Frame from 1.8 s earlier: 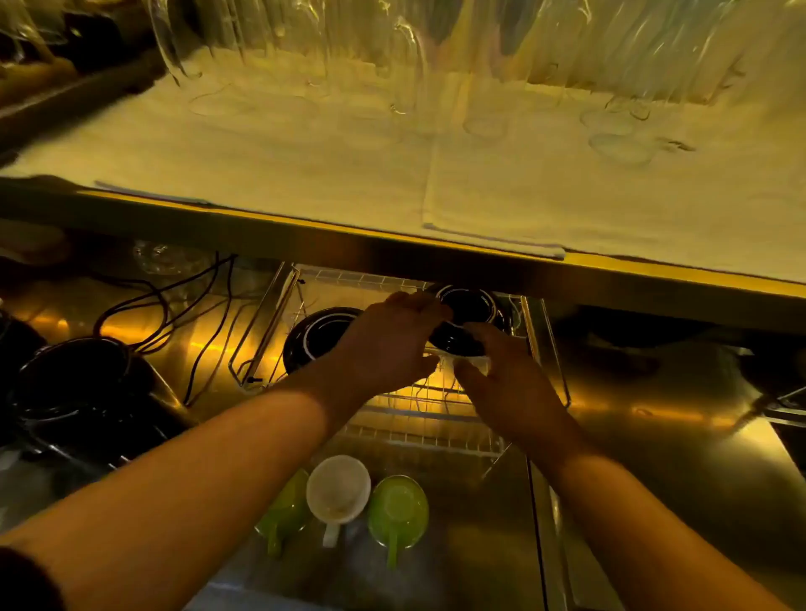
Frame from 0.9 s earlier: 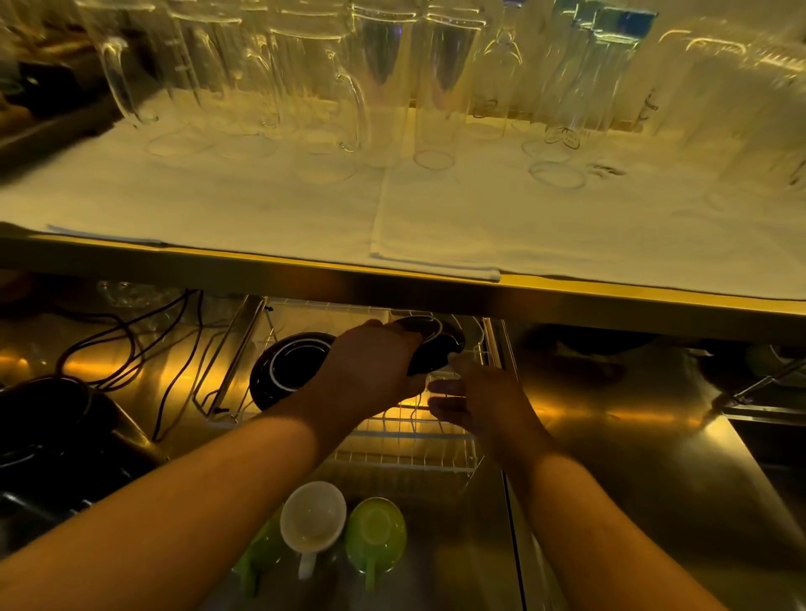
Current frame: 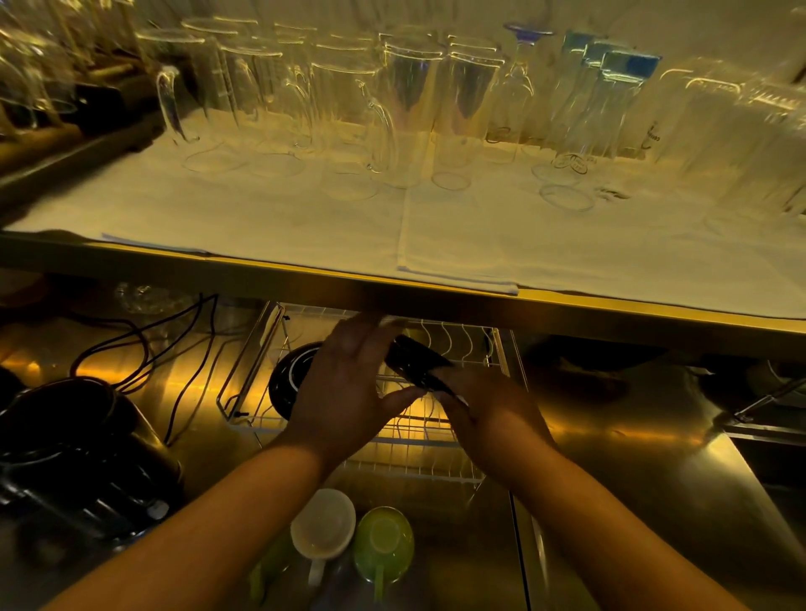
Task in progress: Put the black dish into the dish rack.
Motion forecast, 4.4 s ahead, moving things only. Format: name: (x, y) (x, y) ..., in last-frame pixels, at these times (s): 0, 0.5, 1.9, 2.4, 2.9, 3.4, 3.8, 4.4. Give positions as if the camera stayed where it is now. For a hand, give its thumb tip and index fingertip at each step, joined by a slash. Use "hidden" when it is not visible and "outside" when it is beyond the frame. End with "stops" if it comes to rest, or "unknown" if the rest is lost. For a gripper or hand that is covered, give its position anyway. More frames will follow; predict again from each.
black saucer: (421, 364) (434, 377) (444, 355) stops
black saucer: (295, 380) (295, 380) (295, 380) (325, 372) (317, 352) (303, 359) (301, 365) (307, 375)
left hand: (421, 385)/(397, 323) (393, 420)/(420, 393) (383, 401)/(378, 351) (361, 412)/(335, 356) (351, 381)/(319, 333) (314, 393)/(309, 344) (308, 414)/(321, 392) (315, 419)/(320, 384)
right hand: (439, 386)/(424, 364) (466, 456)/(443, 414) (458, 411)/(445, 376) (371, 386)/(369, 388) (351, 359)/(343, 355) (333, 390)/(315, 378) (348, 423)/(324, 400) (397, 383)/(392, 360)

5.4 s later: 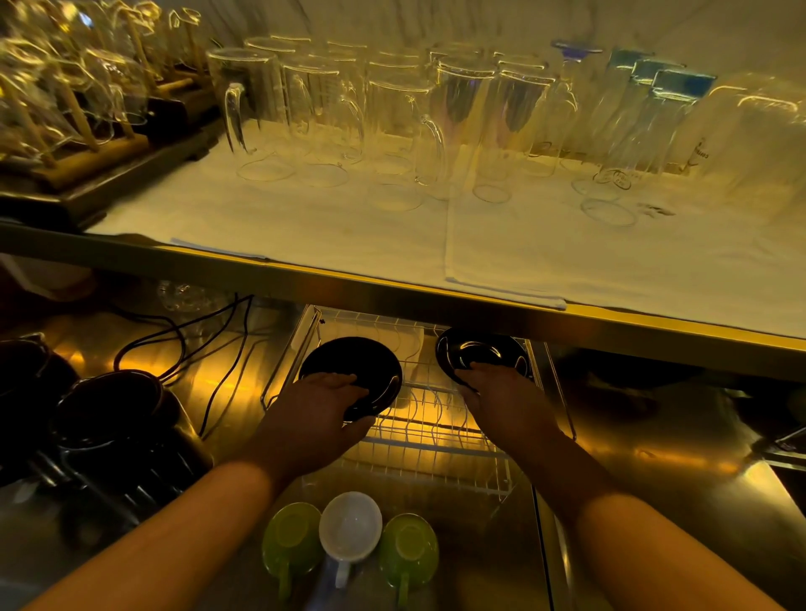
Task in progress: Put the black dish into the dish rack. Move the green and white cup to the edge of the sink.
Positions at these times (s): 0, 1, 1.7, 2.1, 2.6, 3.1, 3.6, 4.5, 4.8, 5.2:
black saucer: (353, 375) (346, 380) (344, 375) (349, 371) (358, 356) stops
green cup: (408, 551) (408, 551) (408, 551) (408, 551) (408, 551) (408, 551) (408, 551) (415, 540) (424, 523) (492, 550)
left hand: (369, 417)/(364, 388) (367, 441)/(361, 392) (354, 483)/(349, 425) (362, 409)/(364, 376) (369, 390)/(372, 361) (374, 399)/(371, 364) (343, 499)/(327, 454) (392, 584)/(316, 595) (405, 578)/(318, 593) (406, 578)/(319, 593)
right hand: (463, 384)/(456, 367) (447, 414)/(450, 378) (449, 465)/(449, 416) (485, 391)/(475, 366) (494, 426)/(478, 394) (482, 423)/(478, 390) (436, 537)/(418, 497) (413, 596)/(410, 593) (430, 555)/(424, 541) (511, 555)/(515, 568)

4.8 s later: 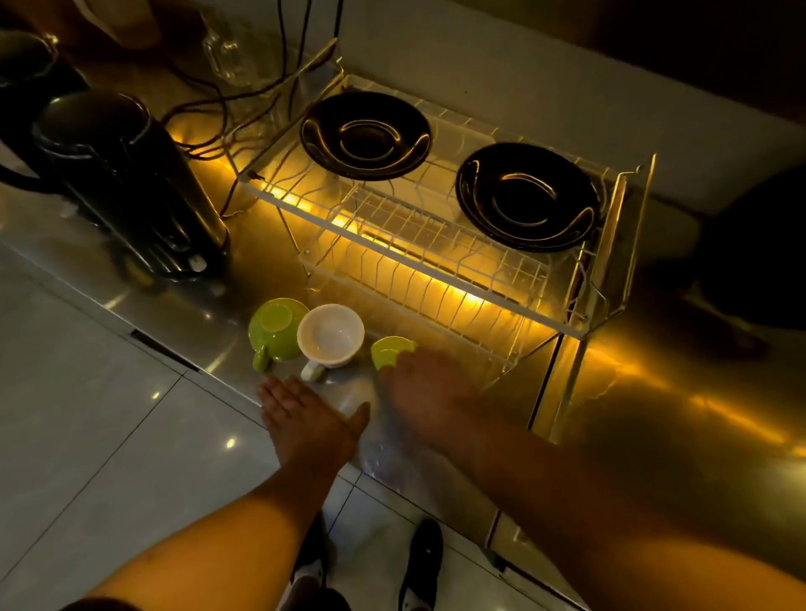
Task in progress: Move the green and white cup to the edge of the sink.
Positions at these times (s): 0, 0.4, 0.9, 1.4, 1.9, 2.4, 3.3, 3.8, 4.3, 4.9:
green cup: (394, 354) (452, 403) (591, 407) (621, 360) (615, 364) (611, 364) stops
white cup: (330, 335) (330, 335) (330, 335) (330, 335) (330, 335) (330, 335) (330, 335) (329, 334) (343, 325) (517, 414)
left hand: (367, 397)/(285, 378) (367, 398)/(285, 378) (370, 400)/(287, 379) (371, 401)/(289, 380) (371, 399)/(288, 380) (371, 401)/(289, 379) (365, 392)/(282, 377) (334, 401)/(285, 372) (350, 406)/(280, 376) (368, 405)/(293, 384)
right hand: (391, 385)/(392, 372) (477, 418)/(477, 431) (604, 448)/(589, 446) (608, 392)/(610, 390) (604, 396)/(596, 393) (607, 394)/(599, 403) (474, 404)/(473, 418) (307, 361)/(301, 378) (337, 349)/(328, 363) (534, 457)/(520, 475)

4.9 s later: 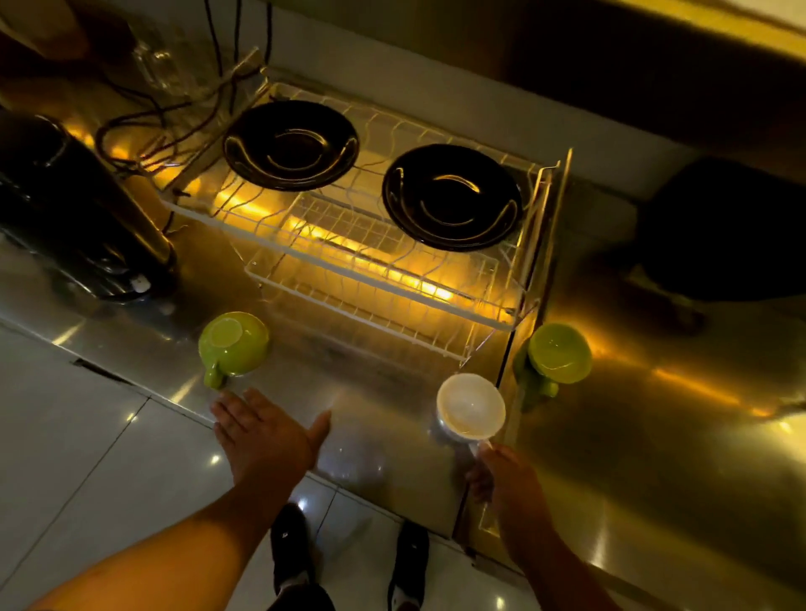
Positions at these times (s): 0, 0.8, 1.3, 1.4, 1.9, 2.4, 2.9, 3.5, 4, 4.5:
white cup: (471, 407) (630, 406) (624, 380) stops
green cup: (233, 343) (233, 343) (233, 343) (233, 343) (233, 343) (233, 343) (231, 339) (233, 311) (335, 353) (493, 420)
left hand: (327, 412)/(249, 399) (424, 428)/(413, 379) (428, 427)/(413, 377) (428, 426)/(413, 377) (428, 428)/(414, 377) (382, 434)/(374, 395) (279, 444)/(271, 429) (283, 443)/(278, 406) (306, 431)/(294, 396) (401, 434)/(391, 393)
right hand: (487, 447)/(475, 466) (628, 441)/(614, 443) (617, 408)/(606, 410) (616, 408)/(605, 410) (615, 409)/(600, 421) (501, 427)/(502, 433) (197, 387)/(195, 382) (219, 343)/(218, 331) (355, 369)/(352, 385) (508, 463)/(493, 471)

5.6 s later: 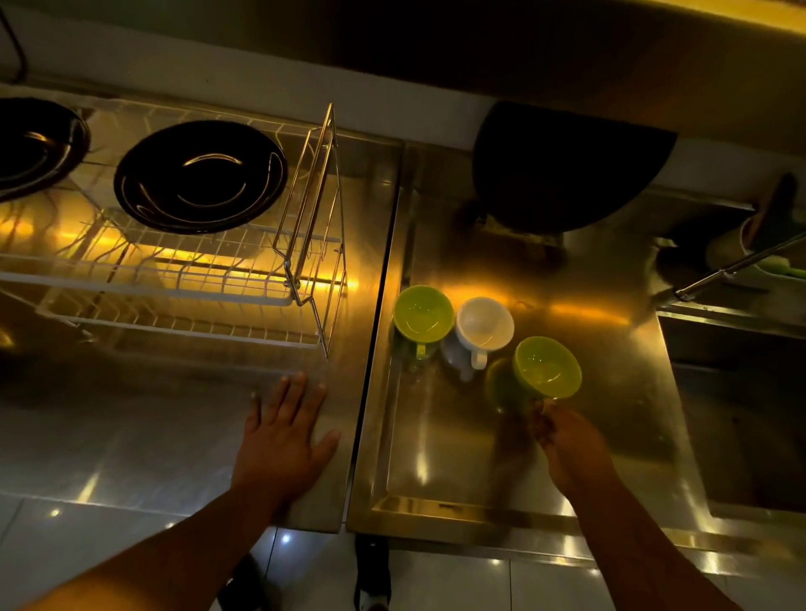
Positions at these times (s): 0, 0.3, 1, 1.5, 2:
green cup: (547, 368) (544, 346) (542, 341) stops
right hand: (547, 403)/(537, 400) (543, 380)/(536, 379) (541, 374)/(535, 380) (469, 357)/(479, 364) (483, 353)/(493, 366)

